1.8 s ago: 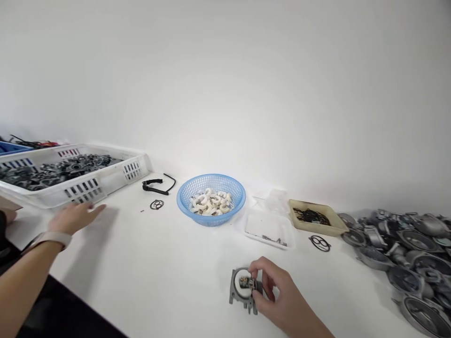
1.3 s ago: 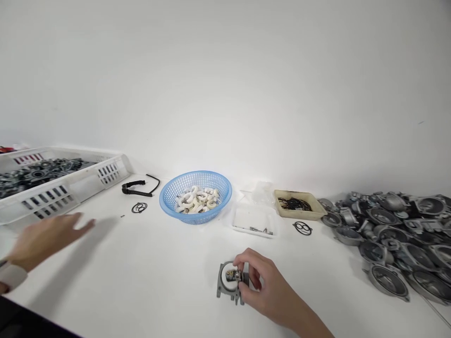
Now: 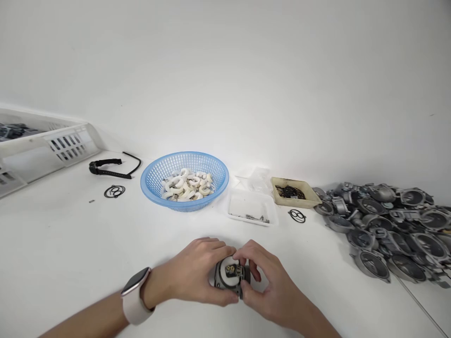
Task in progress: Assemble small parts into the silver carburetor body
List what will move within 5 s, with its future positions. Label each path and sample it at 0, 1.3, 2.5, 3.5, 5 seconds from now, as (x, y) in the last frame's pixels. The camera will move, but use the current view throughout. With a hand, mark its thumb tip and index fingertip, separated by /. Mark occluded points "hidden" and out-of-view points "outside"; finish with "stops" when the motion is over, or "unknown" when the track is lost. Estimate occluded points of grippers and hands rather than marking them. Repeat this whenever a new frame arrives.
left hand: (234, 301)/(235, 270) (233, 300)/(232, 269) (230, 294)/(232, 267) (226, 289)/(229, 271) (229, 293)/(231, 269)

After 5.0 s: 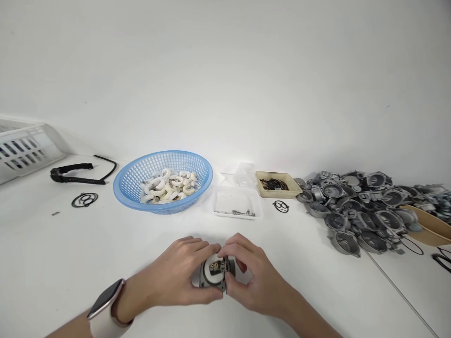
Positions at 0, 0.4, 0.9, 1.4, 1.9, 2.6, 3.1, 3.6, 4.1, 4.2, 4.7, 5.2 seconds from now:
left hand: (215, 290)/(217, 267) (216, 290)/(216, 266) (216, 291)/(218, 264) (218, 294)/(219, 264) (220, 297)/(220, 262) stops
right hand: (234, 277)/(218, 264) (233, 277)/(218, 265) (234, 281)/(218, 263) (235, 287)/(216, 261) (235, 287)/(219, 263) (233, 275)/(218, 250) (237, 283)/(217, 256) (235, 282)/(217, 258) stops

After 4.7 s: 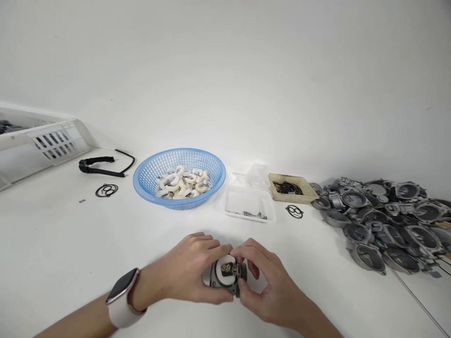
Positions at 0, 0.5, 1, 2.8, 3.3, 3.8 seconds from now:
silver carburetor body with white float: (227, 273) (226, 273) (226, 271) (303, 274) hidden hidden
silver carburetor body with bare brass jet: hidden hidden hidden (104, 172) (156, 207) (224, 253)
left hand: (230, 301)/(231, 262) (229, 299)/(231, 262) (217, 303)/(219, 263) (124, 154)/(112, 166) unknown
right hand: (247, 282)/(229, 258) (246, 282)/(230, 260) (227, 303)/(222, 247) (319, 289)/(298, 258) unknown

